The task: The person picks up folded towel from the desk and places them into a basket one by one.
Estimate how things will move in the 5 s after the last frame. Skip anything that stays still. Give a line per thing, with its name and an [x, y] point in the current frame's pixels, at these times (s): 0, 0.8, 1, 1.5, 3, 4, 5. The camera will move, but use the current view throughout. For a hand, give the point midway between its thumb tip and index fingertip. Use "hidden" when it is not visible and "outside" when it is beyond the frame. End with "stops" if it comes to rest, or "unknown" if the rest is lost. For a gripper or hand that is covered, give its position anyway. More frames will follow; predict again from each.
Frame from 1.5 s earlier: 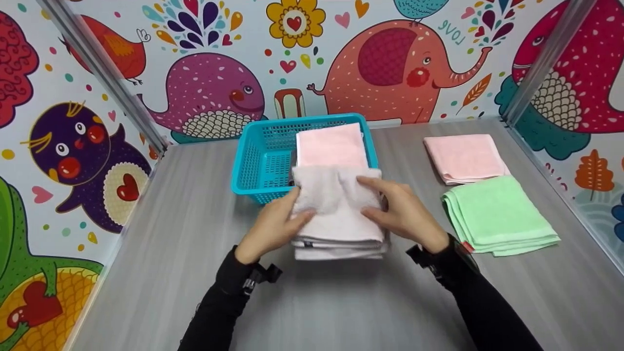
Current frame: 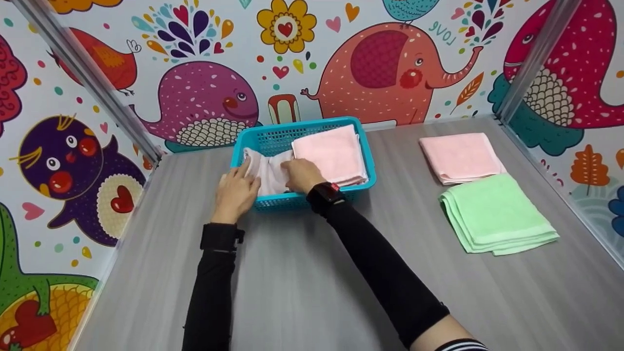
grey folded towel: [269, 172] [271, 171] [271, 172] [271, 174] [284, 168] stops
green folded towel: [497, 214] [497, 214] [497, 214] [497, 214] [491, 215] [367, 233] [357, 234]
teal plastic basket: [303, 163] [303, 163] [303, 163] [303, 163] [303, 163] [313, 161] [321, 159]
left hand: [258, 182] [258, 189] [257, 193] [260, 179] [237, 176] [247, 175] [269, 192]
right hand: [284, 179] [293, 181] [292, 182] [288, 175] [515, 215] [390, 221] [376, 223]

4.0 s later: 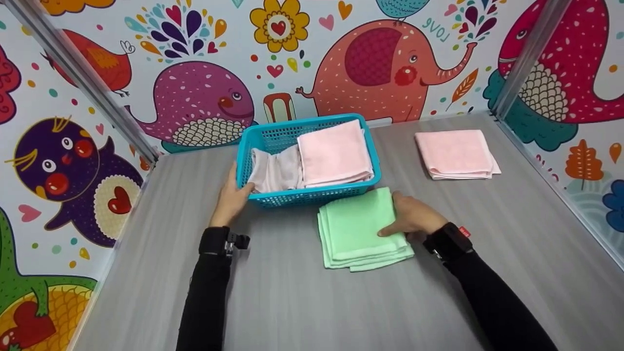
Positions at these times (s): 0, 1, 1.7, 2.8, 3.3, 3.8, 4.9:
green folded towel: [363, 230] [352, 231] [353, 233] [320, 179] [307, 166] [279, 153] [278, 165]
left hand: [242, 174] [264, 191] [325, 239] [297, 180] [286, 170] [255, 166] [266, 179]
right hand: [385, 218] [372, 220] [372, 219] [343, 179] [326, 162] [309, 148] [295, 179]

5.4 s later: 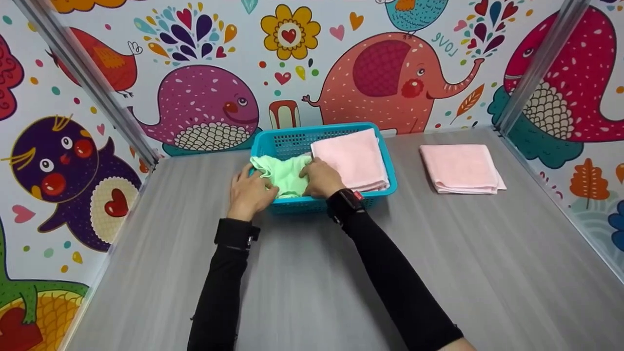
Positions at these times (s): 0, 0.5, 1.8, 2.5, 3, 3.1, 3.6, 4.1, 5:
pink folded towel: [460, 169] [460, 169] [457, 168] [421, 173] [430, 199] [433, 208] [423, 227] [403, 235] [359, 247]
left hand: [274, 192] [274, 182] [270, 178] [269, 178] [269, 179] [269, 178] [270, 178] [269, 178] [267, 169]
right hand: [301, 191] [300, 185] [472, 175] [427, 183] [437, 210] [441, 218] [429, 237] [406, 249] [369, 260]

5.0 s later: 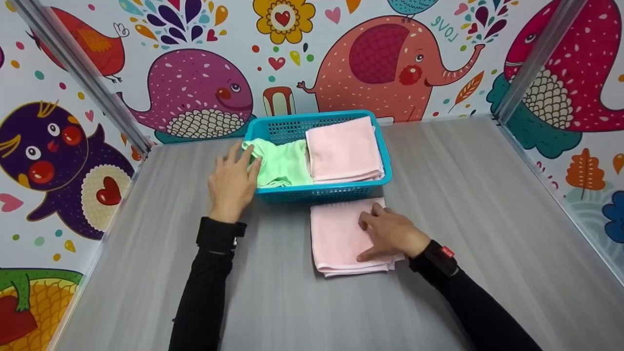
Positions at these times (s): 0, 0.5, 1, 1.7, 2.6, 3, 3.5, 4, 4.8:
pink folded towel: [352, 237] [353, 236] [354, 241] [296, 152] [281, 158] stops
left hand: [260, 158] [318, 247] [334, 254] [263, 157] [268, 172] [265, 165] [263, 169] [263, 170] [262, 158]
right hand: [362, 250] [378, 232] [373, 240] [323, 155] [300, 166] [303, 167] [301, 171] [301, 171] [330, 149]

